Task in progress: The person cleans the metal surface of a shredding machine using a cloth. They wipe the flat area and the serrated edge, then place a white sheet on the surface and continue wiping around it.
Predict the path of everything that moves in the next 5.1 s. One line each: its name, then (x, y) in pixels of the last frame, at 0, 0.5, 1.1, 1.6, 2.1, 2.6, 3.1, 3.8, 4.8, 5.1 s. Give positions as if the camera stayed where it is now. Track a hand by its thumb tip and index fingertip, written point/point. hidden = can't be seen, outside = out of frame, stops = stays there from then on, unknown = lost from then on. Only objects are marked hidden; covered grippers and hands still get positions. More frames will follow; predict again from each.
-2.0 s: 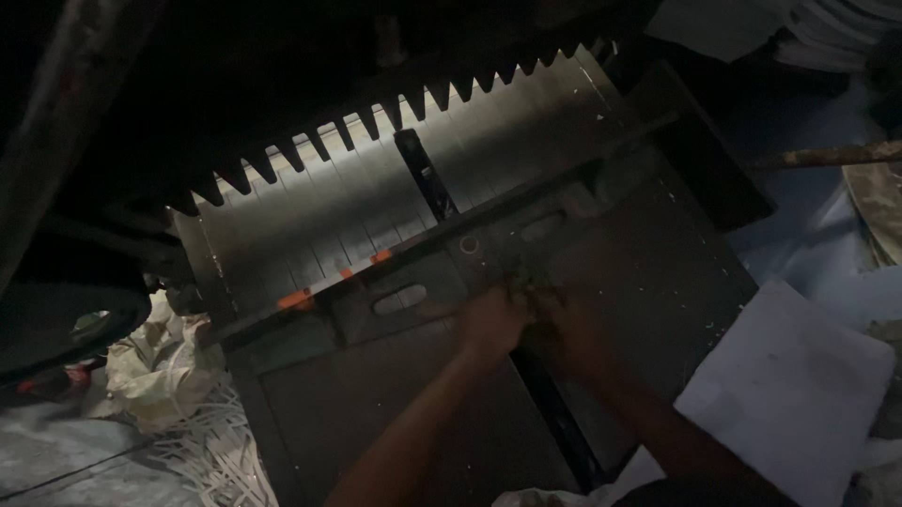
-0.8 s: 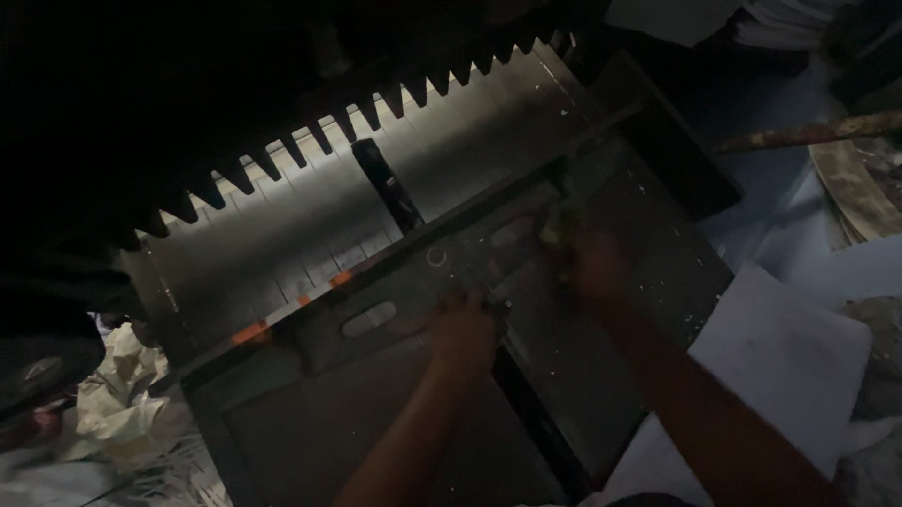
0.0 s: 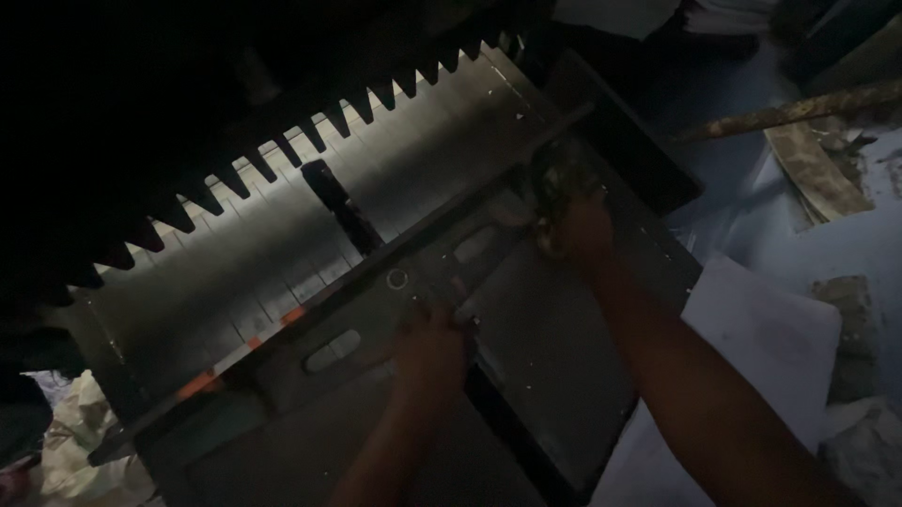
crumpled olive-green rag: (564, 194) (593, 199) (608, 234) (580, 190) (639, 235) (694, 283) (681, 270) (587, 280) (611, 270) (577, 285)
left hand: (461, 357)/(455, 335) (461, 359)/(452, 335) (475, 346)/(459, 337) (476, 346)/(450, 326) (479, 359)/(475, 335) (483, 341)/(474, 334) (479, 356)/(472, 335) (477, 350)/(470, 336) (466, 353)/(457, 336) (468, 350)/(458, 339)
right hand: (545, 226)/(563, 204) (586, 214)/(595, 206) (613, 230)/(624, 215) (572, 222)/(583, 206) (623, 259)/(634, 259) (668, 319)/(686, 302) (653, 272)/(674, 265) (575, 300)/(589, 299) (620, 295)/(624, 265) (591, 321)/(590, 286)

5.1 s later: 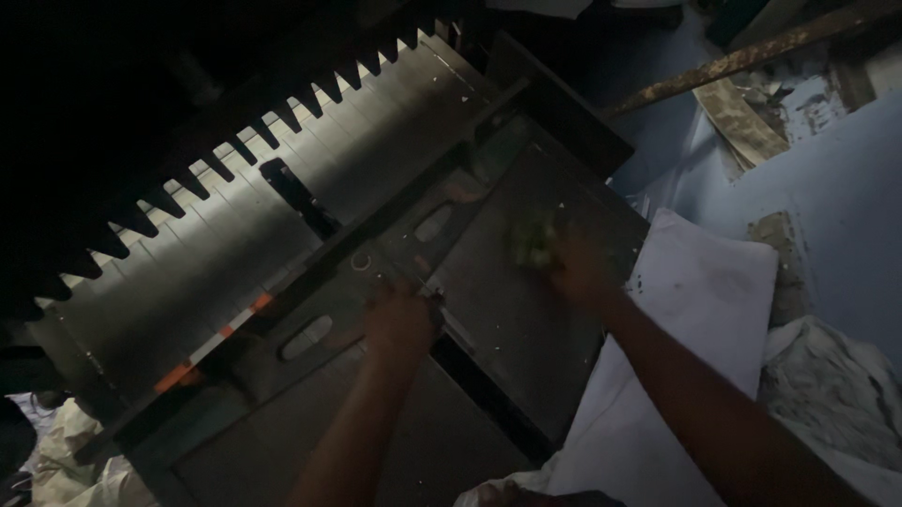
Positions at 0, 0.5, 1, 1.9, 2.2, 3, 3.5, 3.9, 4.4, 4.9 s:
crumpled olive-green rag: (534, 242) (503, 390) (546, 274) (548, 268) (527, 290) (378, 371) (391, 386) (389, 373) (406, 396) (392, 396)
left hand: (434, 316)/(425, 308) (429, 319)/(415, 302) (434, 314)/(424, 307) (428, 323)/(428, 307) (407, 330)/(412, 299) (345, 389)/(348, 350) (366, 395)/(361, 362) (410, 401)/(384, 340) (417, 426)/(399, 379) (384, 411)/(377, 356)
right hand: (550, 274)/(546, 242) (518, 409)/(502, 384) (583, 288)/(565, 269) (571, 309)/(564, 262) (548, 314)/(539, 286) (421, 401)/(389, 365) (409, 391)/(375, 360) (410, 389)/(391, 372) (423, 409)/(404, 398) (411, 401)/(389, 366)

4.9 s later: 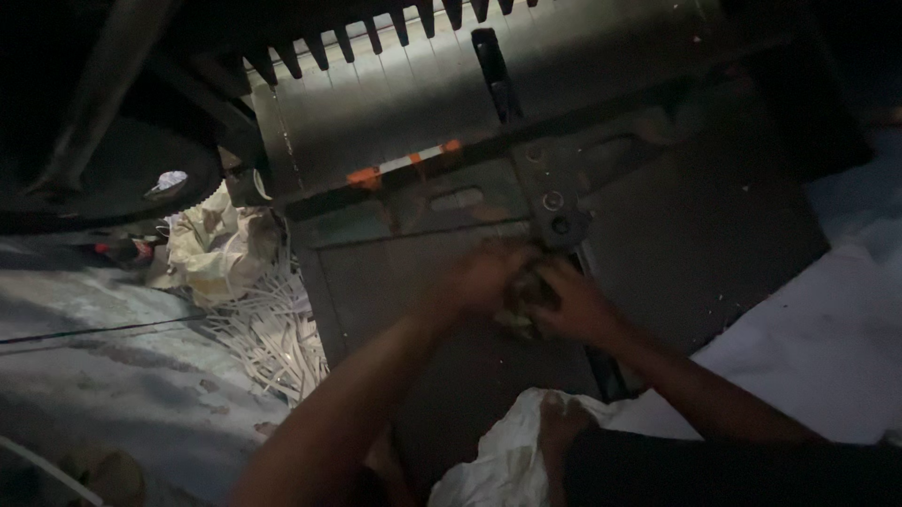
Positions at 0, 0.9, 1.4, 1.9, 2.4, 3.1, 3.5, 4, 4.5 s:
crumpled olive-green rag: (523, 296) (500, 335) (495, 360) (447, 343) (464, 446) (408, 343) (438, 445) (402, 380) (479, 403)
left hand: (511, 304)/(528, 255) (506, 371)/(523, 326) (525, 413)/(534, 371) (460, 383)/(473, 340) outside/(445, 460) (415, 399)/(444, 379) (464, 498)/(487, 460) (424, 420)/(440, 382) (494, 463)/(520, 444)
right hand: (538, 309)/(533, 270) (558, 327)/(549, 305) (558, 336)/(552, 311) (563, 338)/(558, 311) (553, 339)/(552, 314) stops

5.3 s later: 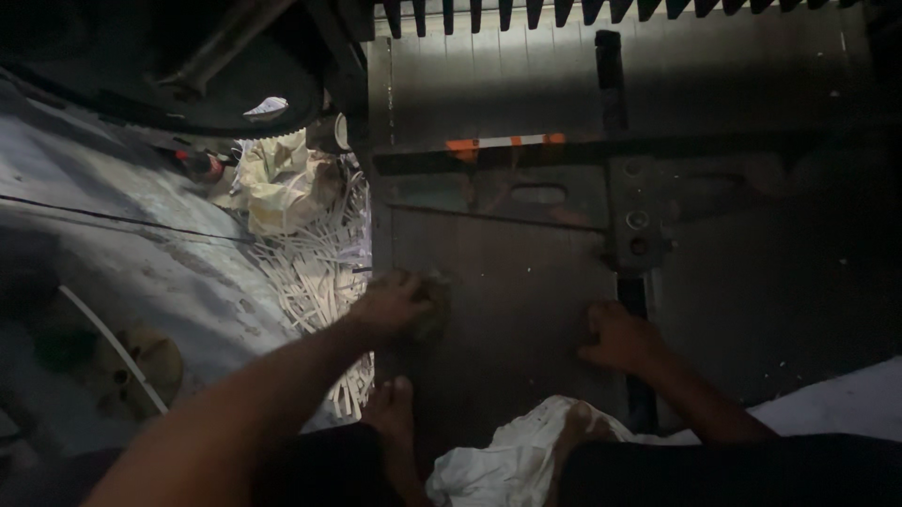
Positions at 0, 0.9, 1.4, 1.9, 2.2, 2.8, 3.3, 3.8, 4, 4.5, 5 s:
crumpled olive-green rag: (420, 304) (459, 288) (399, 272) (283, 264) (383, 254) (407, 260) (409, 330) (359, 299) (404, 310) (406, 341) (365, 292)
left hand: (417, 338)/(435, 309) (455, 315)/(467, 271) (408, 280)/(412, 245) (316, 289)/(317, 257) (385, 272)/(386, 226) (411, 288)/(424, 266) (420, 404)/(446, 392) (361, 332)/(345, 318) (433, 341)/(412, 331) (447, 406)/(436, 394) (379, 325)/(370, 312)

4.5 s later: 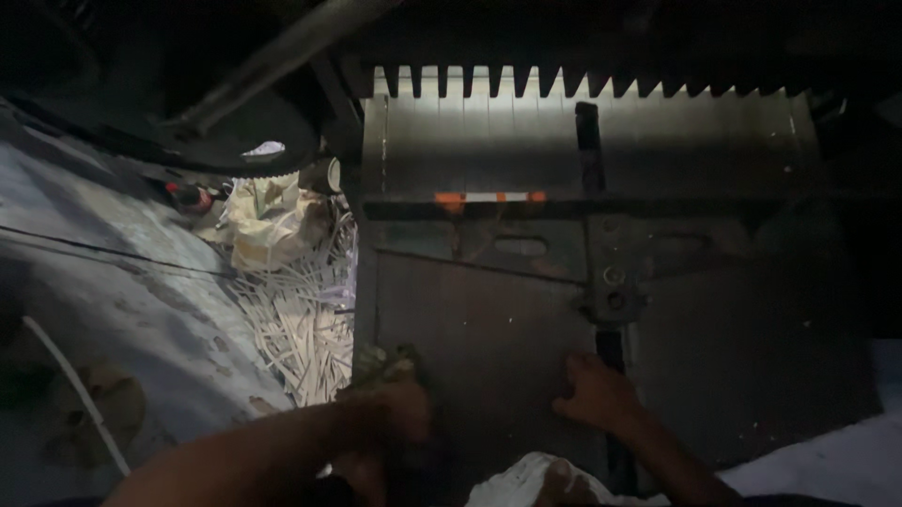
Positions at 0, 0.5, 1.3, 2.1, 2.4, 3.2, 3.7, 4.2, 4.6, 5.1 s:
crumpled olive-green rag: (388, 383) (351, 332) (543, 323) (511, 421) (495, 446) (659, 267) (636, 285) (635, 286) (662, 301) (608, 267)
left hand: (426, 455)/(415, 440) (363, 366)/(355, 352) (559, 315)/(554, 269) (508, 409)/(522, 380) (484, 428)/(499, 409) (508, 342)/(515, 331) (562, 295)/(569, 277) (569, 292)/(572, 281) (562, 294)/(555, 283) (564, 291)/(555, 280)
right hand: (556, 405)/(573, 372) (563, 398)/(575, 373) (543, 350)/(560, 281) (532, 427)/(528, 396) (503, 454)/(497, 433) (709, 249)/(710, 243) (638, 243)/(657, 212) (644, 246)/(646, 232) (671, 286)/(664, 282) (608, 258)/(601, 242)

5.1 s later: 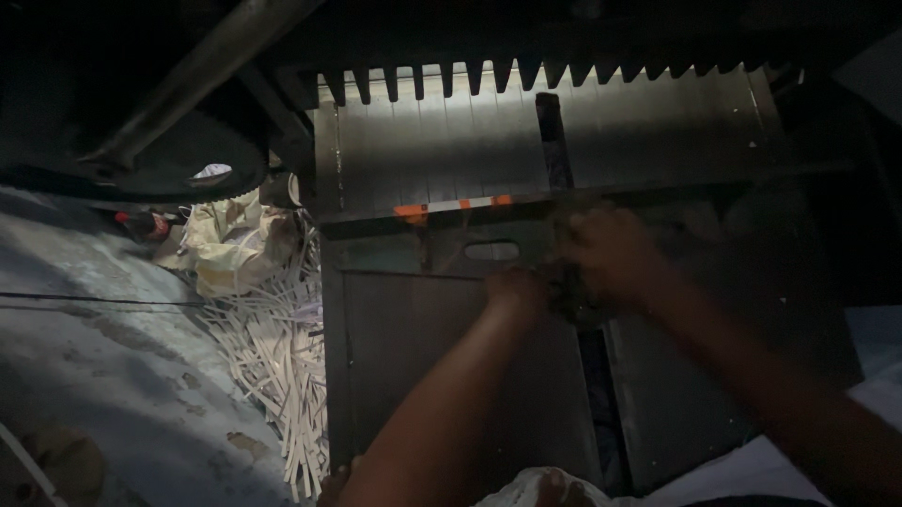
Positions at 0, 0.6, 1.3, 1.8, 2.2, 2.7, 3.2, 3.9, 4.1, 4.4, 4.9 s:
crumpled olive-green rag: (581, 275) (583, 266) (603, 266) (575, 280) (539, 340) (529, 248) (518, 242) (500, 244) (483, 240) (459, 247) (455, 242)
left hand: (541, 301)/(531, 290) (544, 304)/(534, 291) (529, 277)/(525, 275) (515, 283)/(510, 285) (493, 273)/(495, 269) (544, 303)/(557, 266) (530, 281)/(544, 251) (499, 267)/(485, 255) (489, 281)/(476, 249) (461, 290)/(446, 276) (469, 265)/(459, 245)
right hand: (579, 266)/(571, 250) (548, 284)/(525, 233) (540, 261)/(546, 246) (535, 288)/(551, 283) (517, 280)/(514, 294) (571, 244)/(566, 235) (560, 283)/(571, 255) (549, 291)/(570, 241) stops

